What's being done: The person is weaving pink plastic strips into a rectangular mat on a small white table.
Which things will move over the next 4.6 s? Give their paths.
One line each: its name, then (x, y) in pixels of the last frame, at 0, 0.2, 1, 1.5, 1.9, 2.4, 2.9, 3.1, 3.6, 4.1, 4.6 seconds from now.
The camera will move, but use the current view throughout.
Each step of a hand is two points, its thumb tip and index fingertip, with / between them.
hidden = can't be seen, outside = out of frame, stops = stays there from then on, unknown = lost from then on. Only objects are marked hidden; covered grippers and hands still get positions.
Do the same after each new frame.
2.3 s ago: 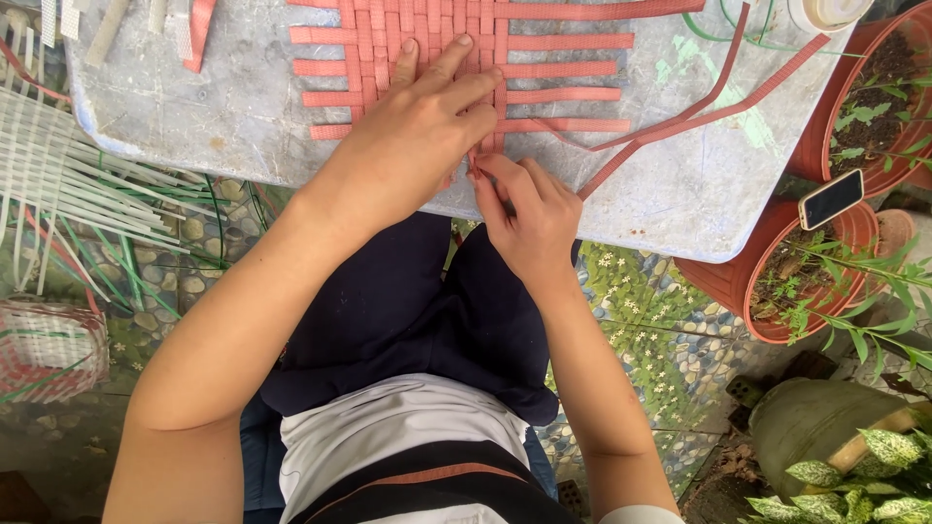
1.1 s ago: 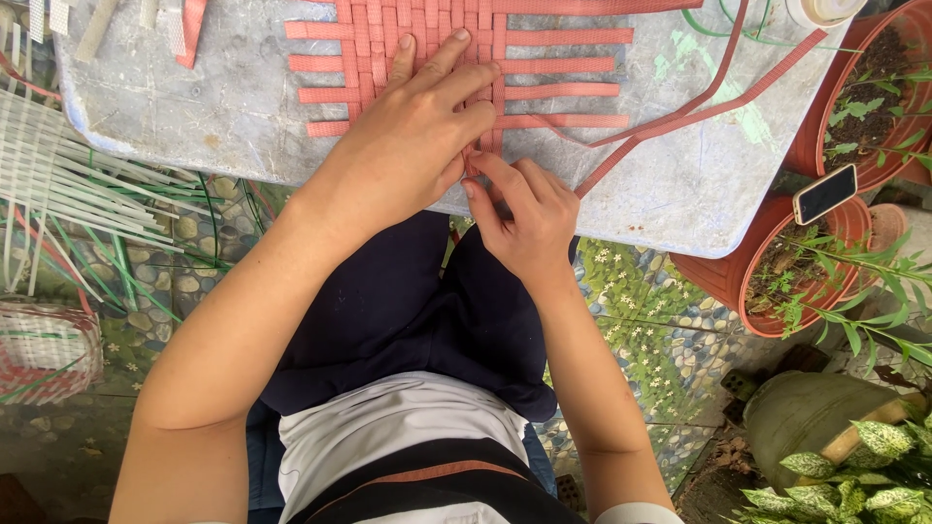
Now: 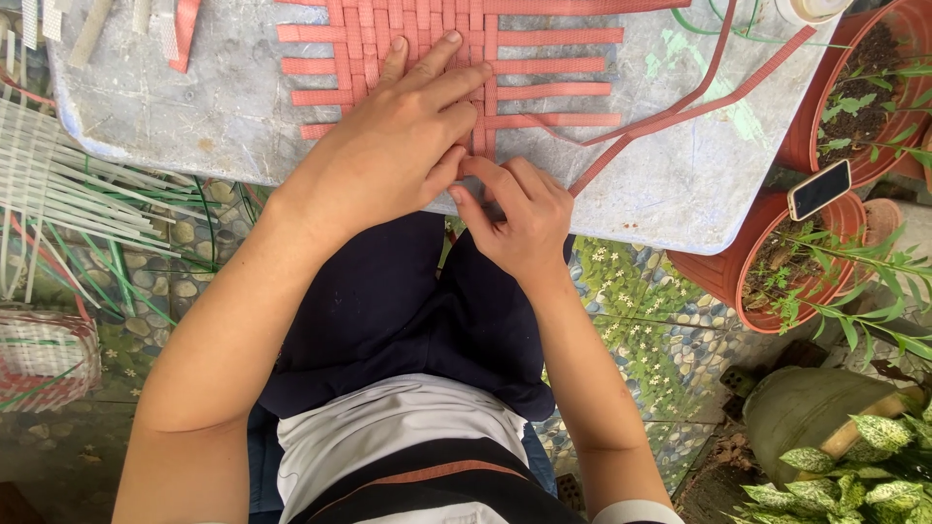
left hand: (452, 140)/(460, 133) (445, 138)/(457, 137) (457, 144)/(452, 144) (455, 140)/(456, 134) (429, 141)/(458, 132) (430, 148)/(472, 116) (430, 146)/(468, 123) (430, 147)/(470, 119) (426, 144)/(473, 113) (420, 135)/(476, 111) (413, 143)/(473, 112)
right hand: (461, 177)/(465, 167) (484, 171)/(472, 161) (488, 170)/(474, 165) (475, 171)/(467, 167) (469, 168)/(464, 164) (475, 167)/(455, 162) (454, 173)/(447, 164) (457, 173)/(449, 165) (469, 178)/(458, 157) stops

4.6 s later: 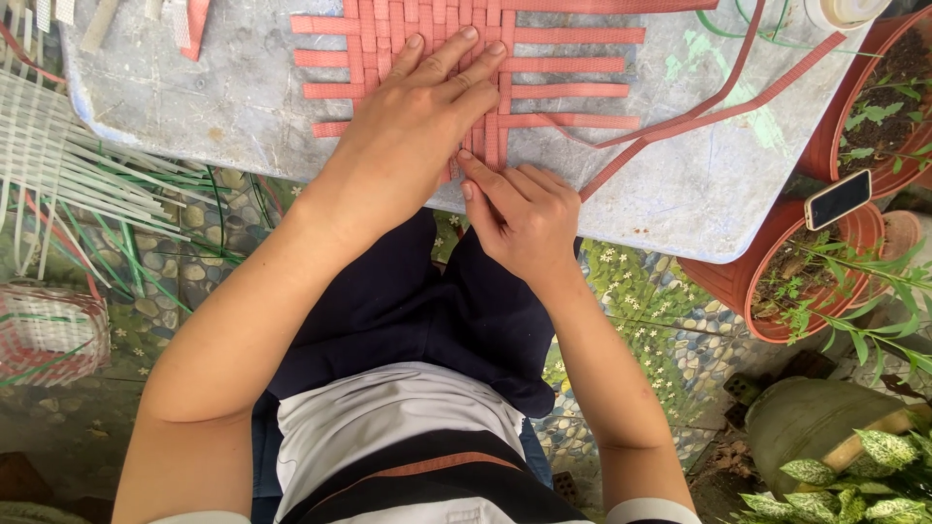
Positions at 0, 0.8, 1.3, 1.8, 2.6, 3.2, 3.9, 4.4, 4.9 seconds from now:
woven pink strip mat: (431, 54) (434, 56) (433, 62) (435, 58) (431, 61) (426, 73) (429, 62) (436, 46) (435, 43)
bent pink plastic strip: (714, 116) (714, 116) (714, 116) (714, 116) (714, 116) (714, 116) (714, 116) (726, 115) (748, 125)
left hand: (422, 139)/(485, 109) (432, 123)/(496, 91) (442, 106)/(480, 93) (389, 114)/(377, 117) (367, 118)/(395, 129) (339, 125)/(355, 123) (333, 116)/(349, 127) (485, 160)/(507, 131) (483, 156)/(493, 131)
right hand: (473, 176)/(462, 157) (478, 180)/(469, 167) (478, 178)/(470, 169) (476, 173)/(470, 165) (473, 167)/(470, 177) (470, 175)/(465, 179) (518, 188)/(510, 174) (597, 154)/(592, 150) (648, 176)/(686, 165)

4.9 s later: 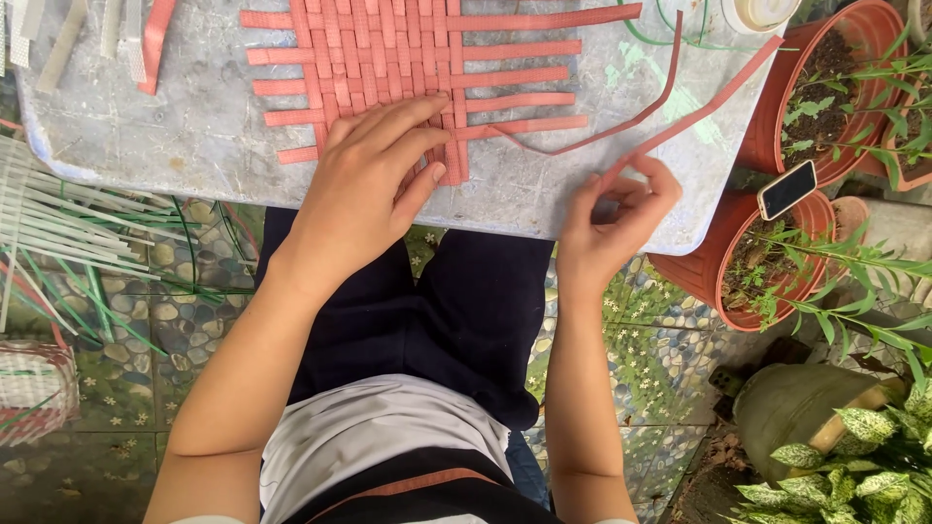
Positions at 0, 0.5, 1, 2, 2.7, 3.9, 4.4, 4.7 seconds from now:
woven pink strip mat: (384, 64) (383, 66) (376, 62) (388, 64) (388, 64) (380, 41) stops
pink plastic strip: (631, 122) (631, 122) (658, 140) (458, 279) (443, 370) (512, 277) (544, 275) (503, 289)
left hand: (441, 167)/(449, 144) (437, 164)/(447, 151) (434, 170)/(445, 148) (477, 282)/(476, 301) (473, 296)/(424, 301) (470, 87)/(450, 40) (462, 71)/(448, 47) (454, 59)/(447, 43)
right hand: (599, 177)/(632, 163) (680, 132)/(678, 137) (751, 98)/(742, 106) (470, 284)/(457, 279) (488, 426)/(488, 429) (534, 241)/(525, 240) (557, 209)/(574, 164) (501, 229)/(503, 186)

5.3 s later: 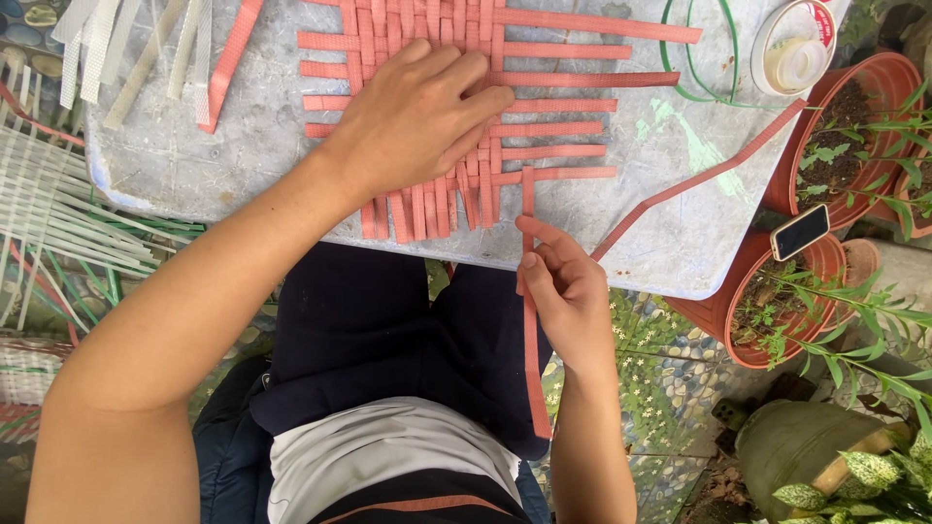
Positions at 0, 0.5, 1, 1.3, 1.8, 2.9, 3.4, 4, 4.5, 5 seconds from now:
pink plastic strip: (530, 303) (531, 269) (536, 272) (543, 268) (541, 251) (532, 237) (539, 241) (540, 237) (548, 235) (558, 235)
left hand: (495, 108)/(493, 104) (486, 131)/(507, 124) (480, 126)/(506, 125) (484, 127)/(508, 124) (486, 125)/(509, 125) (480, 98)/(513, 81) (524, 95)/(524, 97) (528, 68)/(541, 97) stops
right hand: (530, 253)/(519, 220) (536, 235)/(540, 191) (539, 238)/(537, 193) (547, 236)/(542, 193) (526, 219)/(536, 172) (523, 213)/(527, 183) (530, 220)/(535, 188) (535, 218)/(532, 188) (549, 211)/(554, 179) (566, 214)/(570, 183)

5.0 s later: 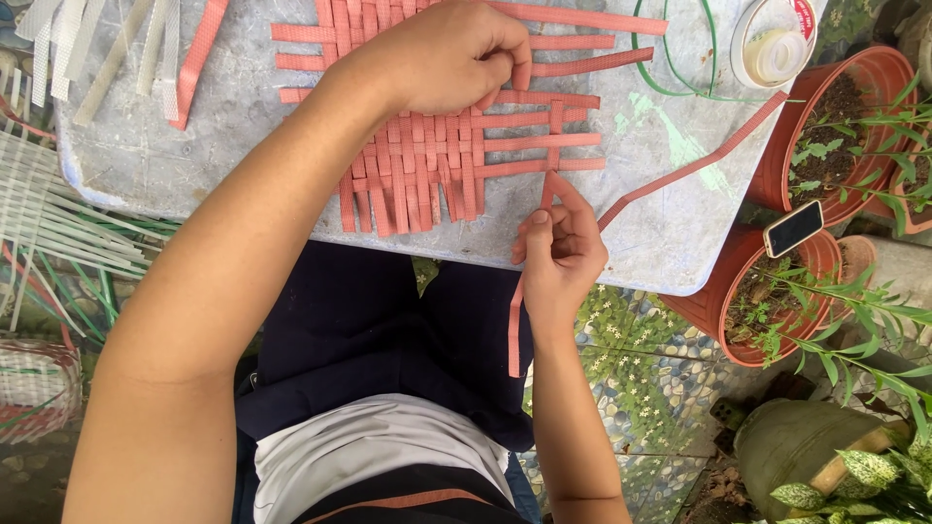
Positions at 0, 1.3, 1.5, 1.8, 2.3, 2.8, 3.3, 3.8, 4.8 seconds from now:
pink plastic strip: (537, 233) (506, 219) (506, 209) (505, 203) (501, 203) (507, 196) (505, 194) (507, 197) (505, 186)
left hand: (501, 62)/(518, 97) (501, 61)/(521, 84) (493, 61)/(525, 67) (492, 55)/(515, 77) (486, 63)/(535, 68) (490, 26)/(529, 26) (471, 45)/(534, 2) (500, 44)/(500, 27) (515, 75)/(513, 21)
right hand: (545, 211)/(549, 180) (511, 184)/(516, 164) (510, 174)/(510, 159) (499, 190)/(520, 160) (492, 192)/(502, 176) (503, 185)/(508, 171) (506, 187)/(508, 170) (504, 189)/(512, 188) (509, 187)/(523, 167)

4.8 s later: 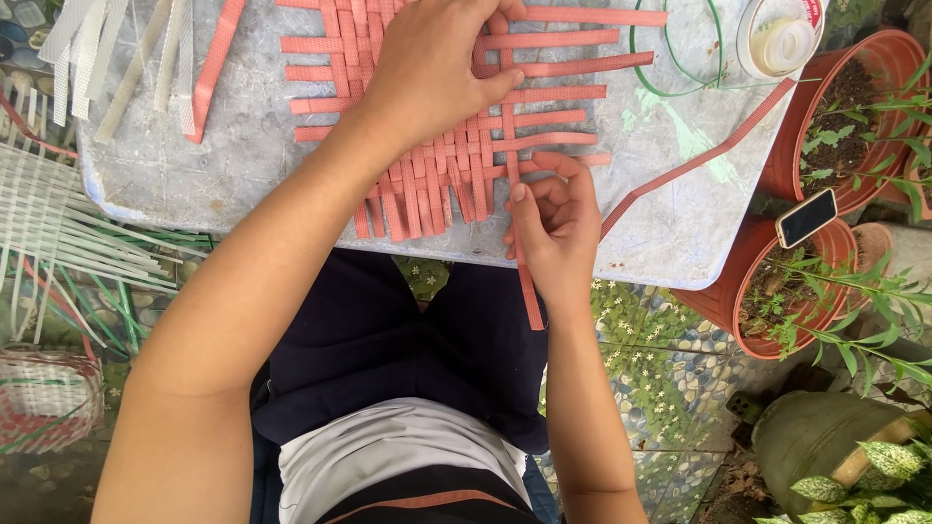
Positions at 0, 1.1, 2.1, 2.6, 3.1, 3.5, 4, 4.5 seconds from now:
pink plastic strip: (515, 186) (513, 169) (511, 157) (511, 150) (507, 127) (503, 109) stops
left hand: (522, 76)/(518, 23) (514, 86)/(519, 20) (504, 78)/(520, 8) (496, 78)/(515, 11) (490, 78)/outside (492, 82)/outside (491, 86)/(528, 14) (496, 73)/(525, 47)
right hand: (519, 187)/(532, 166) (516, 181)/(528, 173) (516, 181)/(528, 175) (518, 202)/(516, 200) (524, 217)/(525, 198) (516, 188)/(511, 175) (511, 195)/(508, 177) (510, 205)/(519, 175)

